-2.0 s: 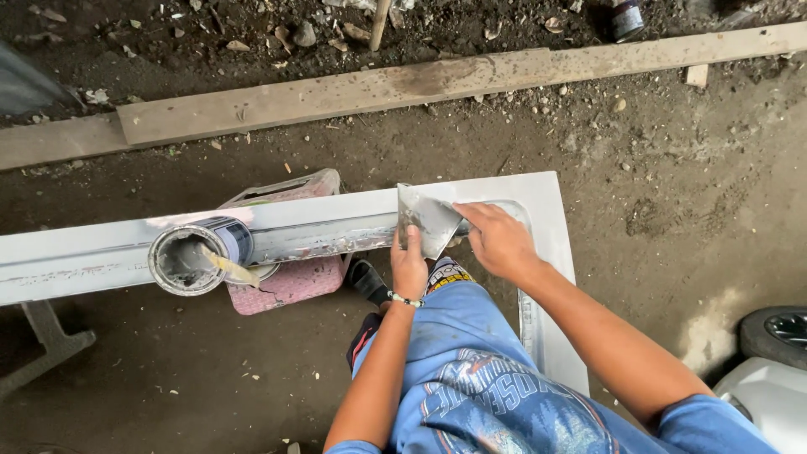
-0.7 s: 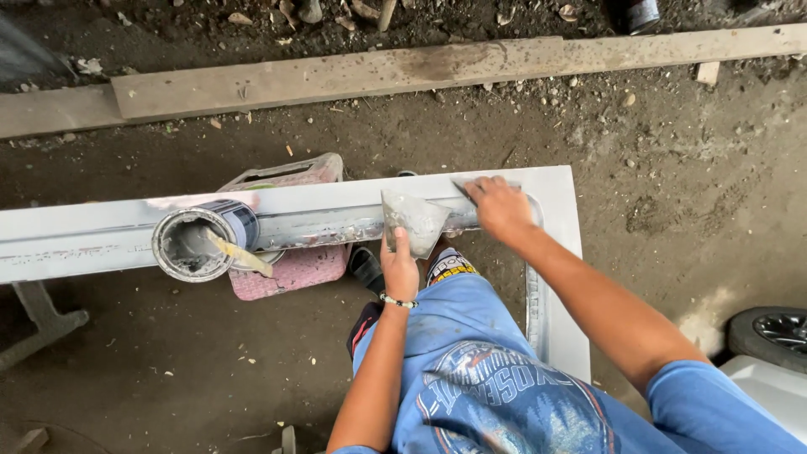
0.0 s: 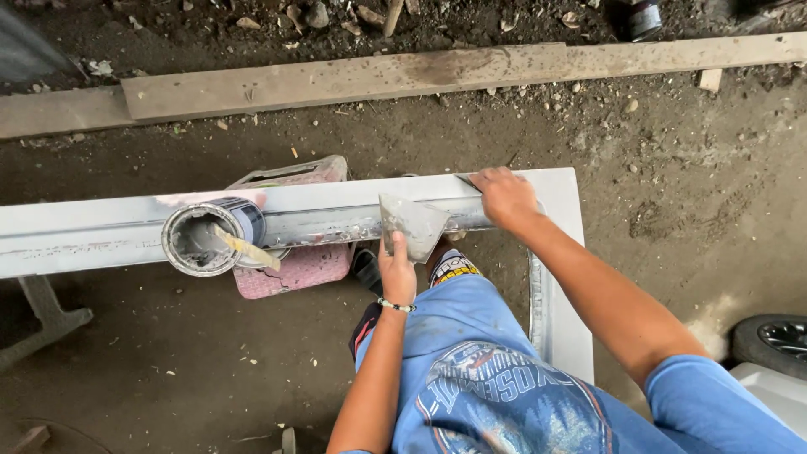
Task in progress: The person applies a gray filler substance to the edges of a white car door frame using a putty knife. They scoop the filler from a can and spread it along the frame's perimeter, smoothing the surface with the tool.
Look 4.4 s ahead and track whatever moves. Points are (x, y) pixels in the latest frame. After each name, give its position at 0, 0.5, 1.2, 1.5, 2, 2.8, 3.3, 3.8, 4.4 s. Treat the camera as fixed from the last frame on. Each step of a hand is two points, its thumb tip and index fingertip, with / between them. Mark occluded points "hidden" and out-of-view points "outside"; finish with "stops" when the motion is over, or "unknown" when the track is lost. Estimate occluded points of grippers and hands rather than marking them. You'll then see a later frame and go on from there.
wide metal scraper coated with light gray filler: (410, 227) (410, 226) (412, 228) (411, 228) (411, 230) (426, 277) (416, 287) (394, 292) (394, 322)
dark metal putty scraper: (472, 180) (478, 193) (475, 184) (471, 204) (482, 221) (470, 243) (474, 272) (482, 301) (460, 285)
left hand: (395, 235)/(401, 223) (396, 234)/(400, 222) (395, 235)/(401, 223) (393, 236)/(400, 222) (384, 235)/(391, 215) (408, 270)/(411, 256) (390, 282)/(396, 264) (377, 311)/(380, 290) (364, 323)/(370, 298)
right hand: (491, 192)/(473, 176) (495, 209)/(478, 192) (492, 197)/(476, 181) (492, 215)/(475, 203) (491, 228)/(481, 210) (482, 241)/(459, 221) (485, 291)/(469, 268) (507, 294)/(492, 269) (481, 295)/(464, 271)

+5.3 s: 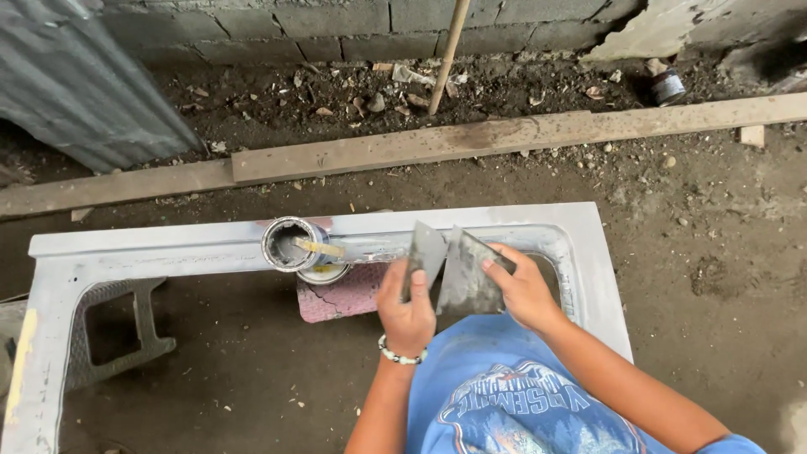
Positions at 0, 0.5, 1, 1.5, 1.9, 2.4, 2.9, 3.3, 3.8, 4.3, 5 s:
wide metal scraper coated with light gray filler: (426, 256) (444, 260) (415, 242) (417, 240) stops
dark metal putty scraper: (473, 275) (481, 228) (479, 185) (476, 188) (476, 203) (481, 187) (485, 205) (493, 186) (504, 195) (506, 204) (515, 197)
left hand: (417, 271)/(415, 258) (448, 259)/(444, 244) (398, 240)/(406, 236) (399, 238)/(406, 233) stops
right hand: (483, 264)/(475, 253) (489, 226)/(484, 212) (489, 188)/(475, 183) (488, 192)/(476, 187) (492, 210)/(476, 198) (500, 193)/(486, 185) (503, 210)/(487, 199) (514, 191)/(497, 184) (521, 200)/(505, 196) (524, 208)/(509, 197) (528, 210)/(513, 196)

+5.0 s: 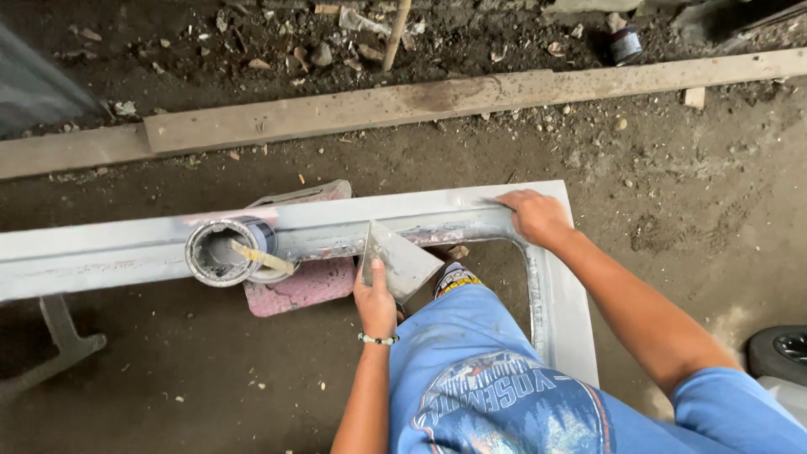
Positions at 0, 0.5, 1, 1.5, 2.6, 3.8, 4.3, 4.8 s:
wide metal scraper coated with light gray filler: (398, 261) (392, 260) (388, 261) (386, 264) (382, 265) (378, 269) stops
dark metal putty scraper: (499, 202) (464, 192) (463, 198) (445, 192) (434, 206) (436, 215) (415, 196) (421, 211)
left hand: (375, 259)/(381, 251) (368, 260)/(377, 254) (364, 266)/(372, 257) (363, 267)/(372, 257) (358, 269)/(367, 258) (354, 272)/(363, 261) stops
right hand: (513, 218)/(497, 200) (483, 198)/(465, 189) (481, 207)/(465, 195) (465, 198)/(448, 189) (453, 214)/(436, 202) (453, 226)/(439, 209) (434, 204)/(418, 189) (441, 223)/(424, 207)

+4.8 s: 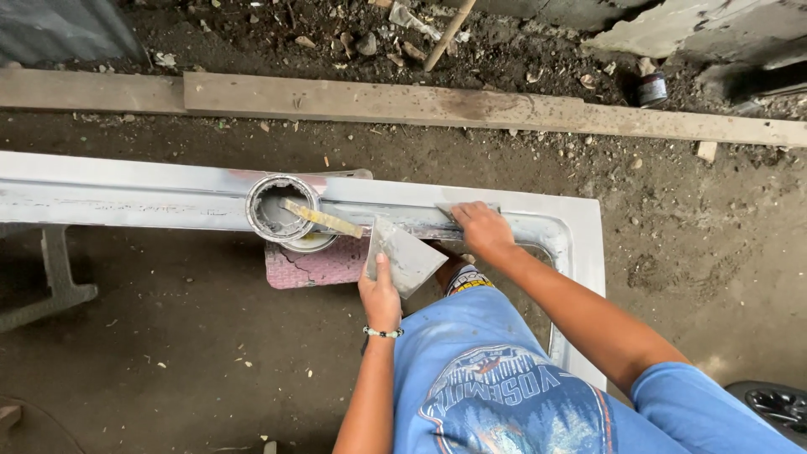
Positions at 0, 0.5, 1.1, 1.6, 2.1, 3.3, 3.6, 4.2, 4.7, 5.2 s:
wide metal scraper coated with light gray filler: (403, 256) (399, 253) (399, 258) (404, 260) (415, 252) (501, 219) (514, 215) (512, 214) (519, 211) (519, 213)
dark metal putty scraper: (453, 209) (446, 192) (483, 193) (482, 213) (547, 193) (533, 188) (533, 196) (554, 197) (565, 200) (572, 200)
left hand: (381, 255)/(387, 247) (377, 257)/(383, 246) (374, 257)/(383, 251) (380, 258)/(387, 248) (392, 250)/(400, 241) (497, 219)/(477, 198) (507, 218)/(495, 191) (505, 216)/(494, 192) (511, 213)/(500, 188) (511, 212)/(499, 186)
right hand: (470, 225)/(457, 207) (463, 209)/(448, 194) (508, 205)/(489, 191) (504, 230)/(489, 208) (569, 210)/(553, 192) (547, 201)/(535, 185) (547, 208)/(535, 189) (572, 215)/(556, 195) (583, 213)/(569, 196) (586, 211)/(574, 195)

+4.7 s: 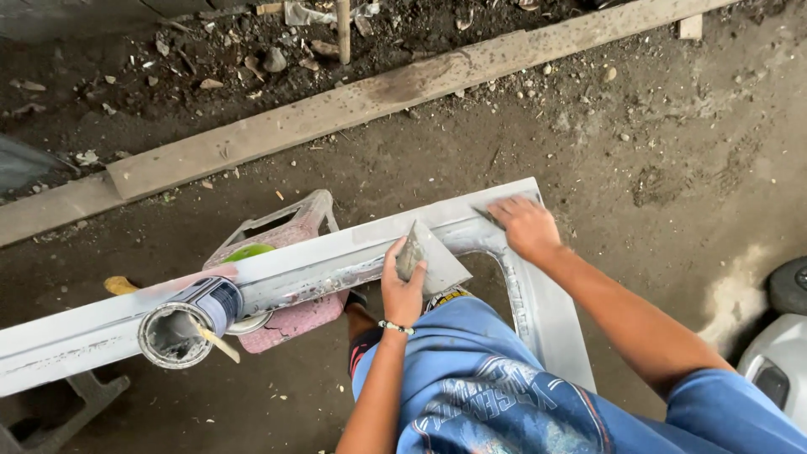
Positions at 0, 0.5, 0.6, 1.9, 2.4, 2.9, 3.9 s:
dark metal putty scraper: (489, 212) (497, 209) (501, 213) (515, 199) (531, 206) (514, 189) (509, 217)
right hand: (511, 221)/(492, 205) (514, 217)/(497, 203) (518, 223)/(500, 207) (533, 215)/(513, 199) (546, 222)/(522, 204) (535, 207)/(513, 189) (528, 219)/(506, 210)

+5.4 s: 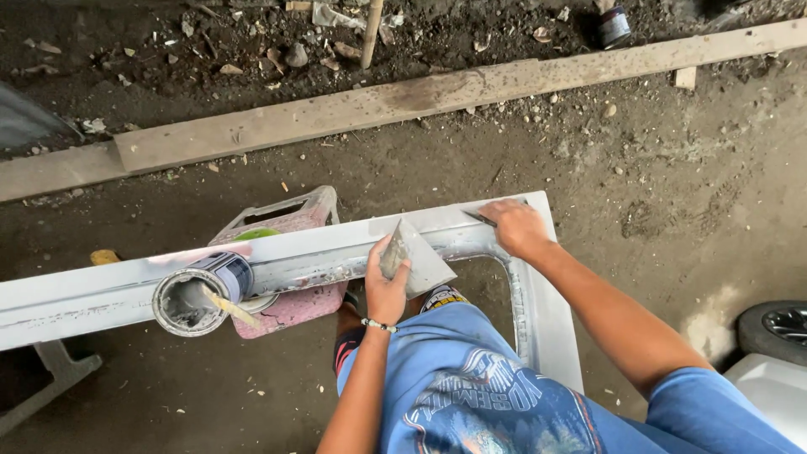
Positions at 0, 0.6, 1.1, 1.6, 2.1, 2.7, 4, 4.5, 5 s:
wide metal scraper coated with light gray filler: (415, 260) (411, 262) (407, 265) (406, 270) (343, 302) (277, 375) (133, 349) (128, 343) (109, 317)
dark metal putty scraper: (483, 214) (464, 210) (463, 210) (476, 216) (433, 258) (372, 324) (260, 396) (199, 384) (238, 349)
left hand: (406, 264)/(391, 238) (401, 266)/(385, 241) (399, 269)/(382, 245) (396, 274)/(378, 249) (327, 307)/(290, 281) (252, 385)/(211, 368) (103, 349)/(79, 319) (105, 342)/(75, 306) (96, 313)/(90, 272)
right hand: (500, 222)/(481, 211) (480, 217)/(463, 207) (484, 215)/(466, 209) (484, 229)/(471, 212) (448, 269)/(438, 259) (382, 338)/(369, 321) (266, 397)/(274, 375) (192, 404)/(186, 370) (246, 340)/(256, 320)

